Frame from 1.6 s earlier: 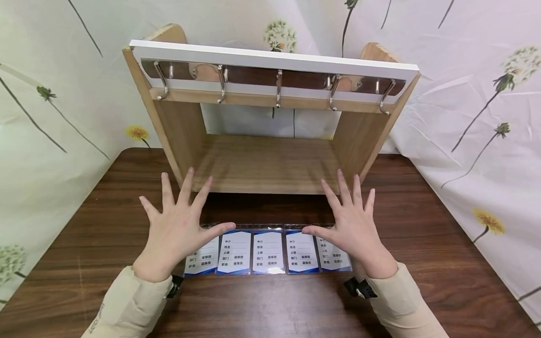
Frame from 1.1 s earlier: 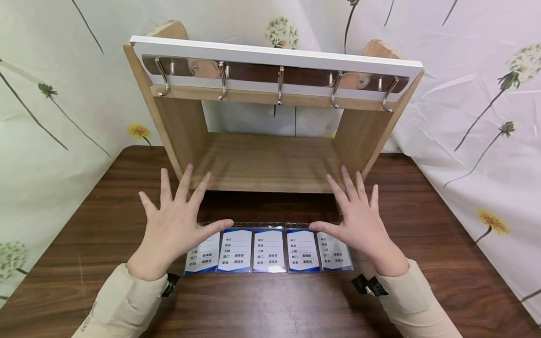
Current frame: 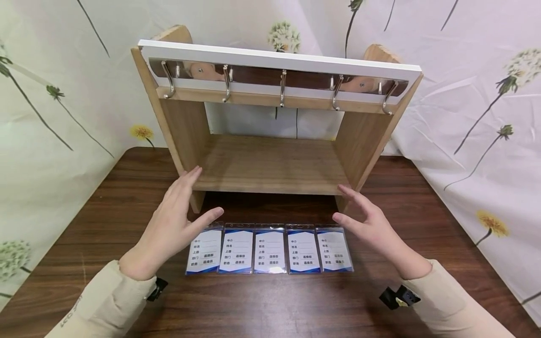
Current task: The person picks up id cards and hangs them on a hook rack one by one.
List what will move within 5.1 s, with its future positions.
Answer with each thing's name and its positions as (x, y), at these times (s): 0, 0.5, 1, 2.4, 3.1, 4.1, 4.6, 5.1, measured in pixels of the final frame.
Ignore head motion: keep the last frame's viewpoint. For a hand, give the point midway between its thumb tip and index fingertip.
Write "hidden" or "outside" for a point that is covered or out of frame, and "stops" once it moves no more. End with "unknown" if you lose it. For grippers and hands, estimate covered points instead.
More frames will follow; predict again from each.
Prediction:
left hand: (201, 189) (187, 171) (170, 152) (143, 64) (151, 50) (152, 45) (148, 49) (148, 50)
right hand: (325, 201) (333, 210) (329, 223) (324, 231) (323, 234) stops

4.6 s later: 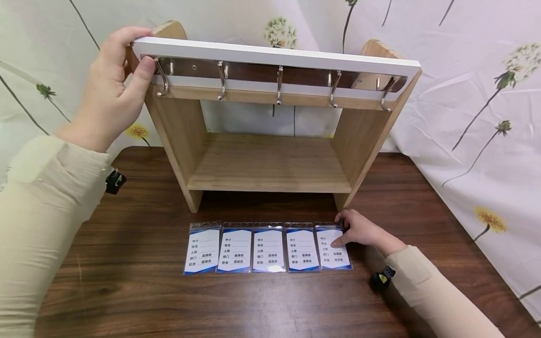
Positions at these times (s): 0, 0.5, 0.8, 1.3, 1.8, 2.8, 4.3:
blue and white ID card in clear sleeve: (333, 247) (333, 248) (335, 244) (333, 238) (337, 223) (343, 198) (372, 144)
right hand: (322, 233) (324, 234) (325, 229) (326, 220) (332, 207) (338, 182) (377, 121)

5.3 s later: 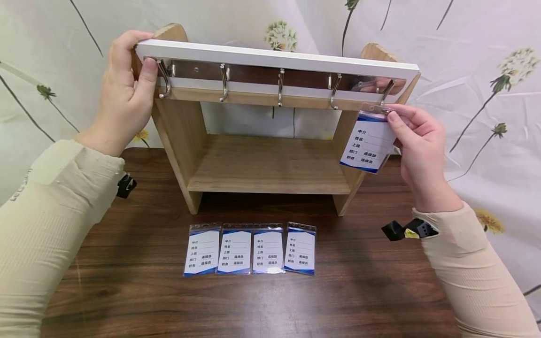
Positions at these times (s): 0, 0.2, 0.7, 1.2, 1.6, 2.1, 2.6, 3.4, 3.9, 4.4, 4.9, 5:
right hand: (376, 109) (377, 108) (377, 108) (376, 107) (375, 105) (376, 111) (372, 130) (358, 160) (343, 177) (326, 192) (314, 204) (313, 205)

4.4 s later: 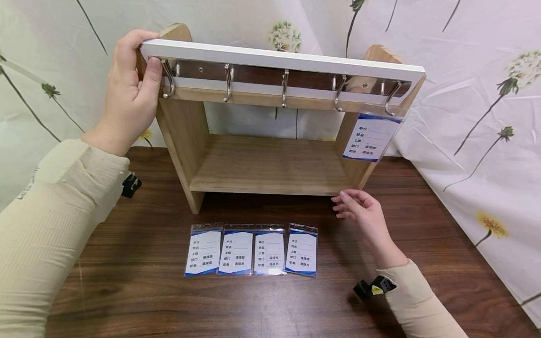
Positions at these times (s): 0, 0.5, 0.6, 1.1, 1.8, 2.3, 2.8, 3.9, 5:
blue and white ID card in clear sleeve: (302, 251) (302, 251) (302, 251) (302, 251) (302, 251) (302, 251) (302, 251) (302, 251) (312, 246)
right hand: (329, 194) (317, 205) (316, 207) (312, 213) (304, 221) (302, 223) (299, 228) (300, 235) (308, 226)

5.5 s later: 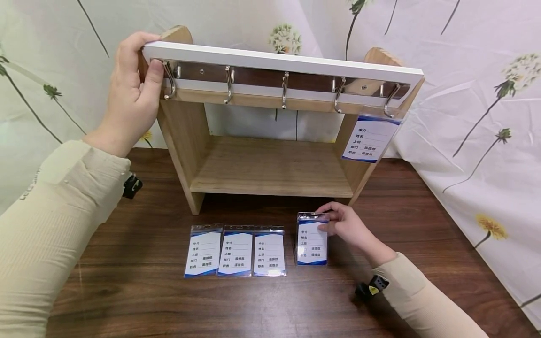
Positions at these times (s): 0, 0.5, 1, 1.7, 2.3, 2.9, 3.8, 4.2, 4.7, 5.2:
blue and white ID card in clear sleeve: (312, 238) (314, 230) (320, 219) (323, 203) (325, 186) (329, 173) (331, 147) stops
right hand: (307, 220) (310, 210) (316, 200) (320, 183) (322, 168) (329, 147) (335, 116) (333, 110) stops

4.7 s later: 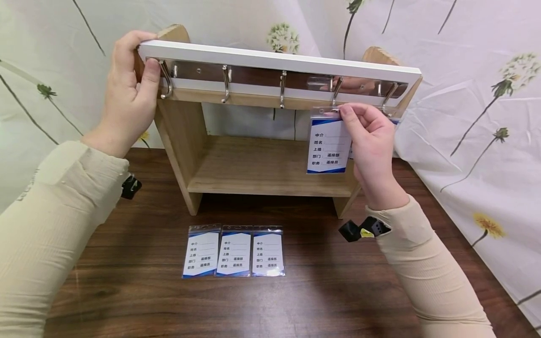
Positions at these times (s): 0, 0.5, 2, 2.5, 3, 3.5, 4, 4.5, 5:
right hand: (329, 106) (331, 106) (327, 104) (331, 107) (325, 127) (323, 147) (317, 168) (281, 202) (264, 220)

